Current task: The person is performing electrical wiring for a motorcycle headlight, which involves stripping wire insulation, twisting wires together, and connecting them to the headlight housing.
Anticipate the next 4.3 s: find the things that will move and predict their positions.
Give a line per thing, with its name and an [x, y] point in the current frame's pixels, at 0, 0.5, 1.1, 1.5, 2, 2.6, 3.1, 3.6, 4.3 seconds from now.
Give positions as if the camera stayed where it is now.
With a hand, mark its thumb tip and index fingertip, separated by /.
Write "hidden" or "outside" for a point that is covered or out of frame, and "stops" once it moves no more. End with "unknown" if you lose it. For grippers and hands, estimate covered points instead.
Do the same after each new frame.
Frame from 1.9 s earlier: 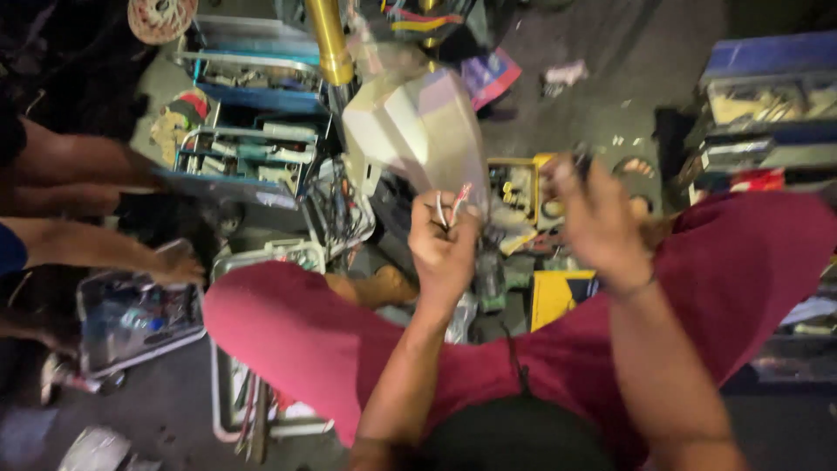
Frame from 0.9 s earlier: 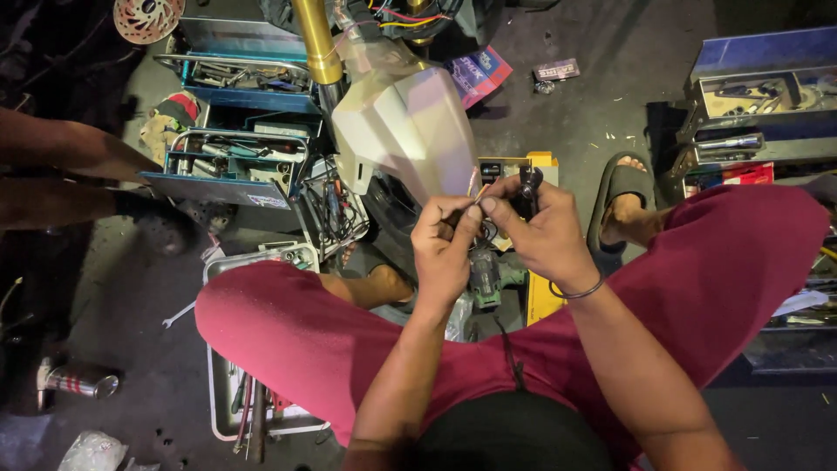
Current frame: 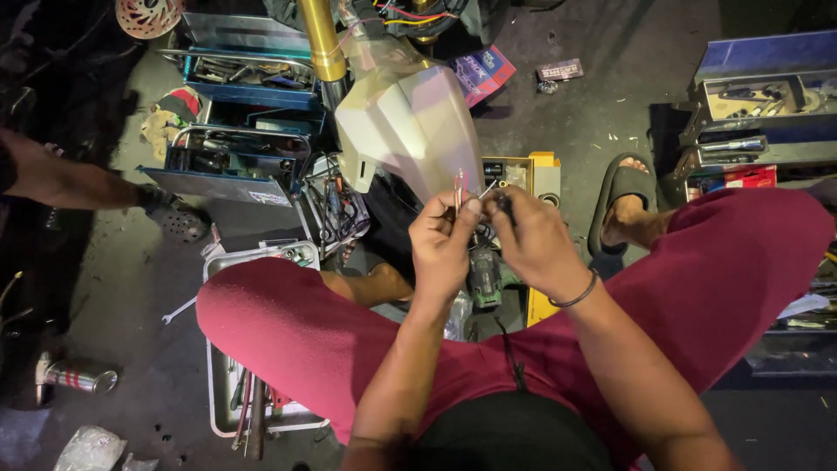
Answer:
bundle of colored electrical wires: [467, 204] [468, 206] [471, 206] [444, 217] [447, 203] [453, 202] [460, 204] [462, 204] [442, 206]
yellow-handled cutting pliers: [505, 209] [496, 210] [497, 211] [628, 144] [527, 200] [536, 199] [485, 211] [483, 213] [554, 160]
left hand: [481, 202]/[480, 199] [484, 205]/[486, 202] [484, 203]/[483, 205] [455, 218]/[453, 221] [451, 209]/[459, 208] [454, 208]/[458, 214] [465, 210]/[467, 209] [466, 209]/[469, 207] [448, 207]/[453, 212]
right hand: [498, 209]/[493, 203] [498, 216]/[488, 208] [492, 215]/[487, 217] [611, 138]/[593, 175] [533, 190]/[517, 185] [547, 198]/[519, 196] [485, 215]/[468, 208] [484, 220]/[473, 206] [539, 162]/[535, 168]

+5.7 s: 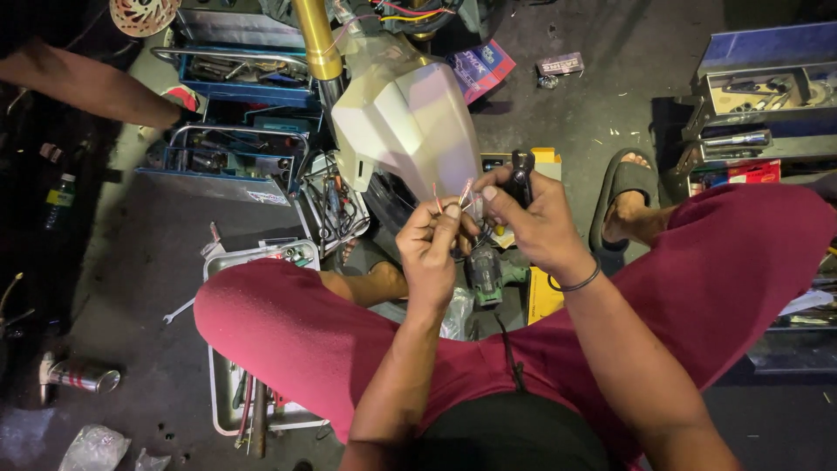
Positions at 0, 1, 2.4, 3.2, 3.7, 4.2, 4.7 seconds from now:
yellow-handled cutting pliers: [522, 181] [512, 191] [513, 191] [518, 187] [504, 206] [516, 220] [529, 199]
left hand: [454, 207]/[464, 203] [461, 211]/[467, 198] [461, 204]/[461, 182] [467, 208]/[464, 184] [458, 208]/[474, 205] [471, 221]/[478, 230] [468, 212]/[458, 209]
right hand: [490, 188]/[482, 186] [472, 200]/[472, 196] [473, 200]/[475, 199] [474, 194]/[475, 185] [470, 203]/[472, 201] [482, 217]/[480, 219] [496, 196]/[493, 200]

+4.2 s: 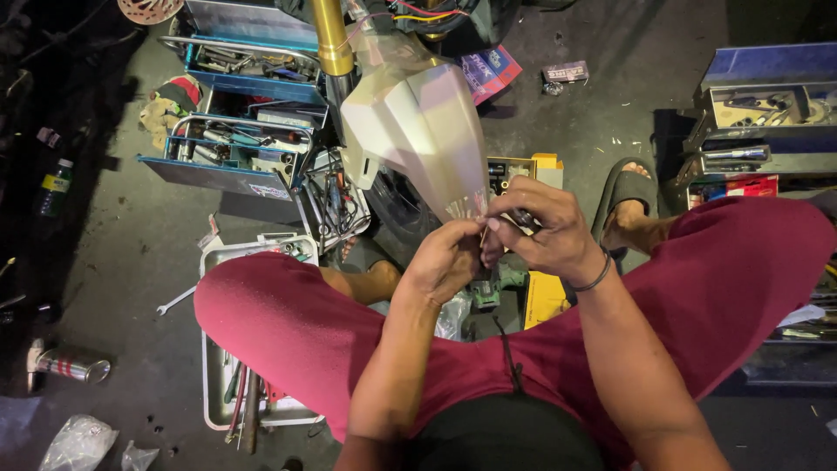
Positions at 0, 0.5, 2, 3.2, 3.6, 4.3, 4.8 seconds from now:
bundle of colored electrical wires: [471, 217] [467, 210] [451, 200] [454, 199] [453, 199] [456, 199] [461, 199]
yellow-handled cutting pliers: [523, 218] [535, 199] [479, 203] stops
left hand: [477, 220]/[484, 230] [475, 211]/[465, 208] [461, 195]/[460, 194] [465, 197]/[461, 203] [465, 195]/[461, 208] [466, 196]/[464, 207] [470, 199]/[469, 204]
right hand: [490, 215]/[487, 217] [503, 196]/[501, 199] [479, 206]/[476, 212] [477, 211]/[479, 211] [478, 215]/[474, 207] [484, 210]/[483, 201] [489, 210]/[493, 209]

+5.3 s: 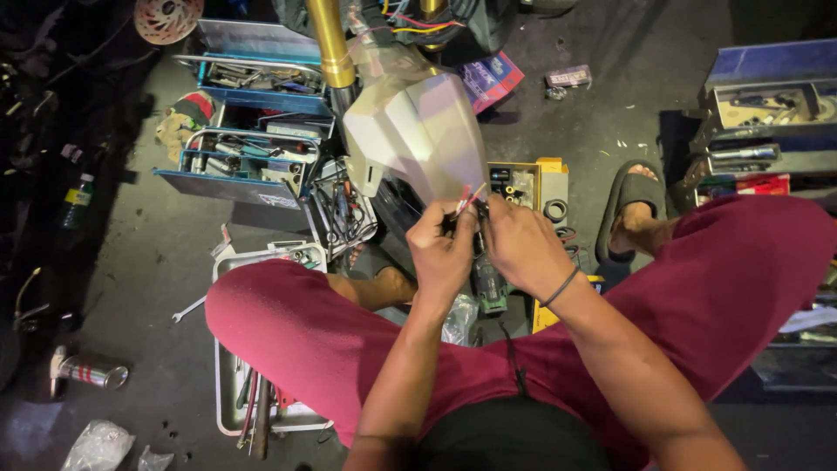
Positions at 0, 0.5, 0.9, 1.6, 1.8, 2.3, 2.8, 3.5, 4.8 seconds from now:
bundle of colored electrical wires: [464, 207] [465, 208] [461, 213] [459, 214] [453, 212] [440, 209] [463, 218] [478, 223] [476, 221]
yellow-handled cutting pliers: [481, 212] [489, 213] [486, 216] [527, 204] [518, 234] [516, 259] hidden hidden hidden
left hand: [471, 208]/[471, 214] [466, 218]/[466, 217] [466, 222]/[468, 222] [467, 221]/[466, 220] [456, 213]/[451, 211] [447, 210]/[444, 206] [473, 219]/[464, 219] [474, 221]/[468, 216] [467, 224]/[468, 227]
right hand: [486, 216]/[494, 221] [489, 222]/[500, 233] [479, 222]/[487, 231] [530, 204]/[529, 220] [511, 246]/[522, 249] [519, 256]/[529, 259] [495, 226]/[478, 202] [477, 242]/[482, 233] [486, 227]/[479, 246]

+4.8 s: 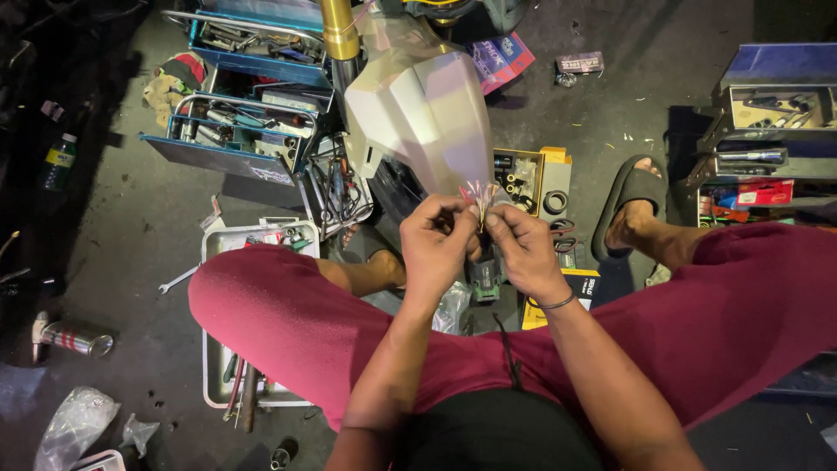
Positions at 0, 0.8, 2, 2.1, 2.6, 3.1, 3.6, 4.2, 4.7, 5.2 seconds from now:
left hand: [471, 211]/[471, 214] [471, 207]/[465, 215] [476, 218]/[474, 214] [469, 218]/[467, 210] [478, 207]/[484, 203] [474, 204]/[475, 193] [474, 218]/[473, 216] [465, 212]/[460, 203] [449, 235]/[463, 218] [424, 285]/[452, 234]
right hand: [491, 215]/[482, 234] [491, 208]/[481, 203] [482, 211]/[482, 212] [483, 211]/[485, 213] [476, 210]/[480, 208] [469, 213]/[471, 210] [480, 216]/[476, 216] [470, 215]/[480, 206] [464, 221]/[470, 214] [462, 229]/[467, 222]

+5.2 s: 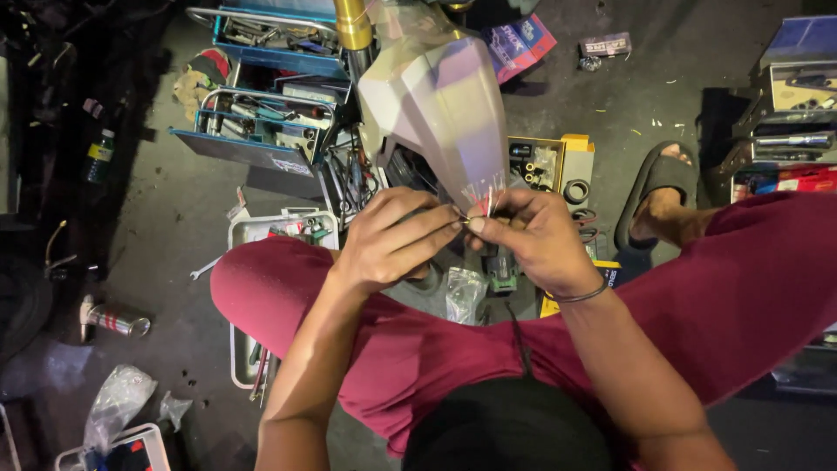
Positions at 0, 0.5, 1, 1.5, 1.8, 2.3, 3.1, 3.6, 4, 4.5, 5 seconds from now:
bundle of colored electrical wires: [480, 212] [466, 217] [473, 215] [477, 217] [479, 216] [487, 216] [488, 213] [488, 213] [486, 212] [454, 206] [459, 192]
left hand: [428, 281]/[458, 230] [440, 235]/[448, 220] [420, 241]/[442, 214] [452, 244]/[441, 200] [439, 246]/[454, 215] [452, 234]/[461, 218] [469, 244]/[445, 208] [472, 230]/[445, 195] [471, 237]/[446, 203] [433, 206]/[436, 206] [395, 203]/[418, 196]
right hand: [470, 226]/[476, 219] [463, 234]/[465, 223] [452, 226]/[475, 219] [465, 223]/[499, 227] [464, 222]/[506, 223] [468, 222]/[510, 224] [480, 217]/[524, 221] [485, 214]/[525, 218] [482, 216]/[525, 218] [456, 232]/[457, 208] [477, 197]/[472, 191]

